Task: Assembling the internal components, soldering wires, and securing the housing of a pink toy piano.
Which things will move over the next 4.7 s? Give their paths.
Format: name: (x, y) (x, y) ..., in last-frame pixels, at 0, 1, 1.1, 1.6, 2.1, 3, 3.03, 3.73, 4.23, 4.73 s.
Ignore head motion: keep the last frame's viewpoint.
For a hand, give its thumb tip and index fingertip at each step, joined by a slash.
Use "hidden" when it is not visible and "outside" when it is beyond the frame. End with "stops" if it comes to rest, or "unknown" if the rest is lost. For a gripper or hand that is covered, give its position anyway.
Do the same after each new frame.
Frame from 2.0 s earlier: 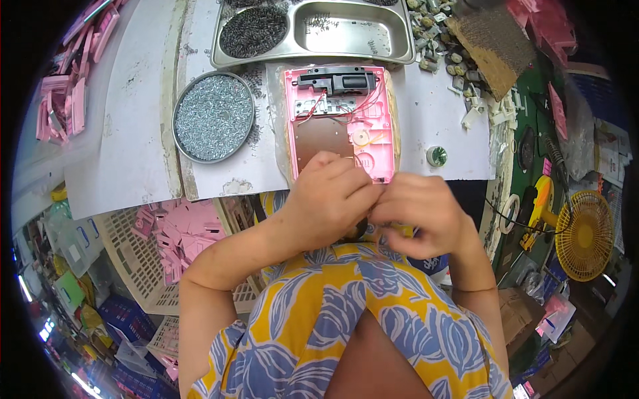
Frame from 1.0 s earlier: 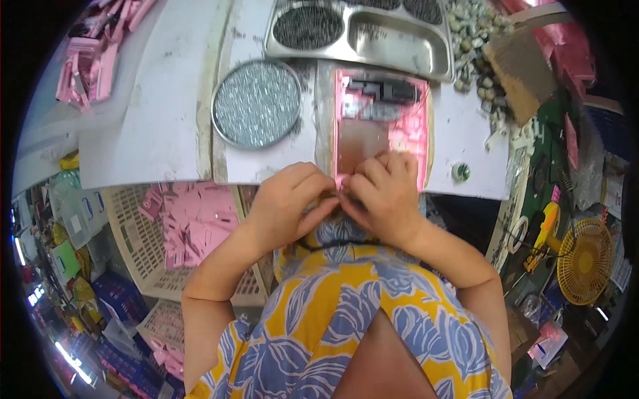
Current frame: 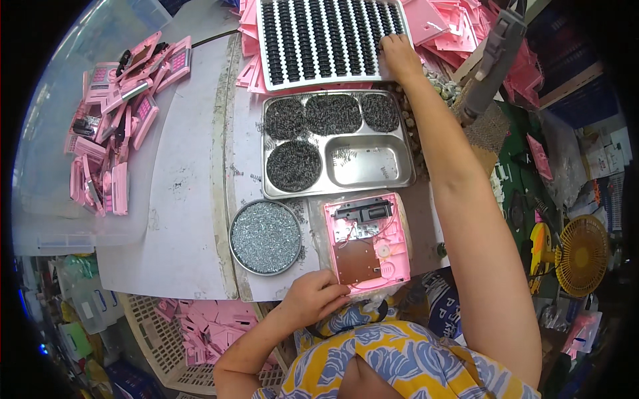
white plastic latch with spring: hidden hidden hidden hidden (435, 245) (444, 247) (443, 247) (393, 249) stops
left hand: (345, 301)/(346, 292) (338, 296)/(339, 287) (337, 297)/(339, 287) (361, 189)/(358, 183) (382, 213)/(386, 202) (389, 255)/(378, 252) (387, 255)/(377, 252) (372, 275)/(375, 267) (371, 272)/(374, 265) (364, 272)/(366, 269)
right hand: (386, 47)/(382, 44) (389, 274)/(396, 268) (387, 274)/(394, 268) (459, 205)/(469, 203) (431, 253)/(434, 233) (443, 256)/(446, 237) (442, 256)/(445, 237) (404, 252)/(403, 241) (393, 253)/(390, 241) (485, 196)/(495, 192)

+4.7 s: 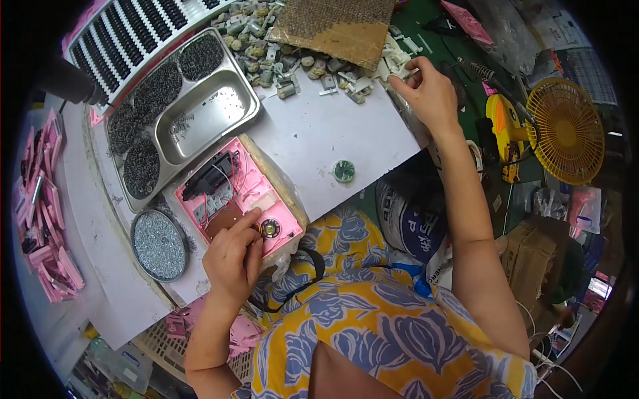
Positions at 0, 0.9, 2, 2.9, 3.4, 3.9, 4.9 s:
white plastic latch piece: (407, 74) (323, 152) stops
small silver motor: hidden (310, 109) (409, 103) (350, 164) (293, 225) (286, 243) (298, 216)
left hand: (260, 237)/(254, 235) (275, 153)/(262, 129) (332, 41)/(331, 35) (279, 242)/(278, 230) (287, 246)/(269, 223) (281, 252)/(269, 245) (247, 194)/(236, 183)
right hand: (395, 79)/(411, 71) (325, 122)/(318, 105) (401, 125)/(402, 90) (350, 186)/(333, 157) (301, 242)/(277, 208) (303, 247)/(284, 240) (315, 226)/(296, 218)

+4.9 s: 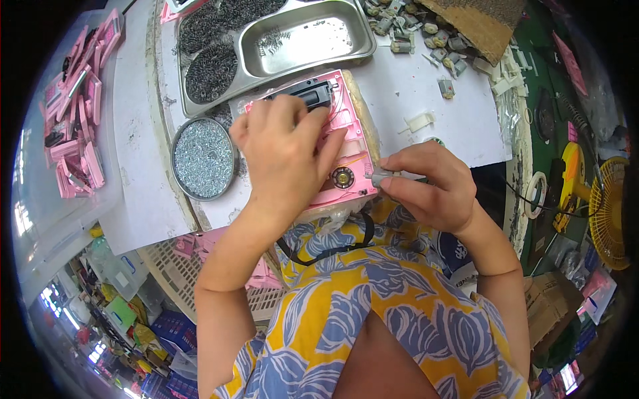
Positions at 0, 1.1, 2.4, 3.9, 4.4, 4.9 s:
small silver motor: (381, 177) (347, 147) (344, 118) hidden (343, 117) (343, 117)
thin red wire: hidden hidden hidden (303, 141) (326, 131) (342, 123)
thin red wire: hidden hidden hidden (296, 146) (311, 136) (273, 131)
left hand: (330, 134)/(323, 117) (324, 157)/(319, 150) (290, 145)/(283, 124) (309, 149)/(285, 103) (311, 137)/(311, 128) (296, 151)/(289, 144)
right hand: (393, 193)/(383, 177) (360, 157)/(354, 145) (357, 123)/(352, 104) (316, 140)/(321, 133) (337, 134)/(341, 127) (333, 133)/(337, 119)

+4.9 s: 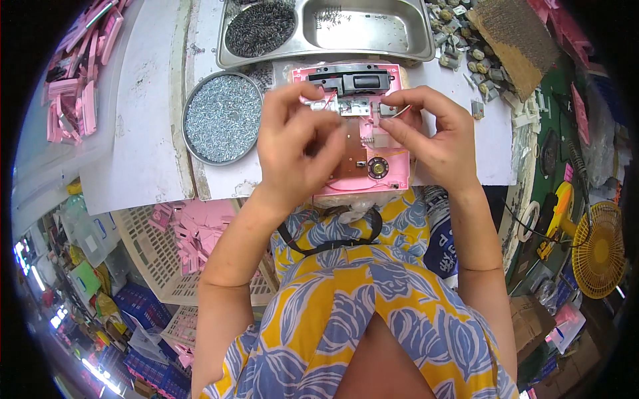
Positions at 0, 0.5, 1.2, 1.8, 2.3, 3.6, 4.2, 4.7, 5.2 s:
black soldering iron: hidden hidden (583, 199) (478, 169) (462, 165) (474, 170) (455, 164) (454, 165) (472, 164)
thin red wire: (395, 114) hidden hidden (370, 119) hidden hidden hidden hidden hidden
thin red wire: (326, 102) hidden hidden (285, 125) stops
left hand: (336, 130)/(333, 121) (374, 135)/(378, 120) (374, 125)/(373, 119) (379, 120)/(377, 113) (377, 120)/(376, 113) (381, 119)/(382, 110) (383, 114)/(384, 105) (382, 113)/(380, 115) (380, 113)/(379, 108)
right hand: (383, 121)/(389, 110) (385, 140)/(396, 131) (582, 183)/(583, 185) (470, 166)/(482, 155) (447, 160)/(460, 146) (456, 170)/(481, 156) (434, 164)/(452, 147) (433, 165)/(453, 148) (453, 163)/(475, 150)

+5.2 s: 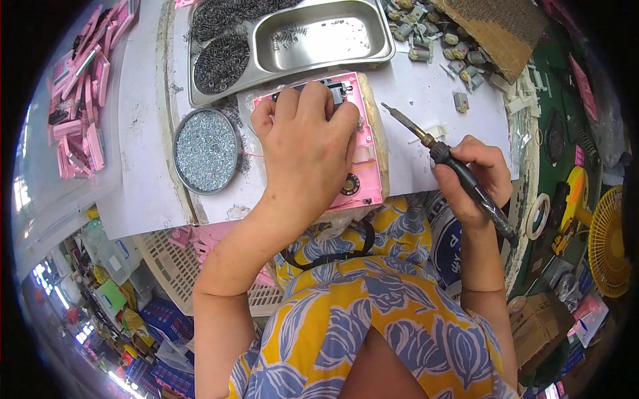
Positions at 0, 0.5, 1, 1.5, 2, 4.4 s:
black soldering iron: (452, 167) (463, 163) (475, 157) (410, 110) (367, 110) (399, 151)
thin red wire: (253, 156) (253, 156) (278, 146) (319, 139) (317, 122) (316, 116)
left hand: (346, 127)/(343, 122) (346, 127)/(342, 128) (275, 166)/(258, 148) (319, 129)/(313, 130) (311, 129)/(310, 128) (310, 122)/(299, 123)
right hand: (431, 169)/(454, 150) (442, 163)/(465, 146) (457, 158)/(480, 144) (382, 125)/(395, 77) (346, 125)/(341, 75) (380, 152)/(377, 132)

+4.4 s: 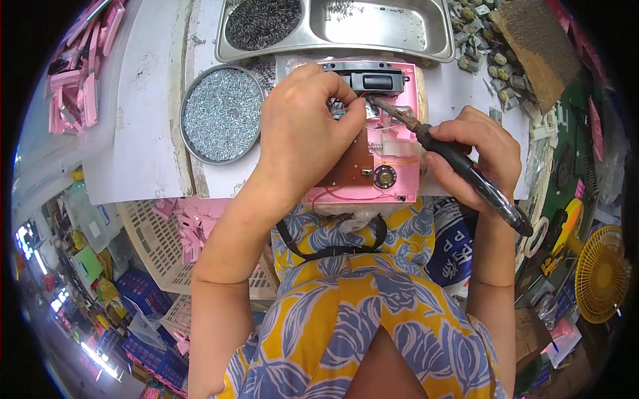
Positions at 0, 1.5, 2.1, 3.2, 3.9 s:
black soldering iron: (449, 155) (510, 178) (424, 142) (465, 215) (487, 216)
thin yellow wire: (401, 163) (410, 159) (393, 153) (390, 169) hidden
left hand: (353, 103)/(342, 101) (400, 174)/(392, 163) (379, 159)/(378, 151) (382, 165)/(383, 158) (375, 171)/(388, 159)
right hand: (427, 151)/(434, 131) (494, 180)/(516, 159) (402, 155)/(406, 109) (449, 216)/(450, 197) (473, 220)/(478, 195)

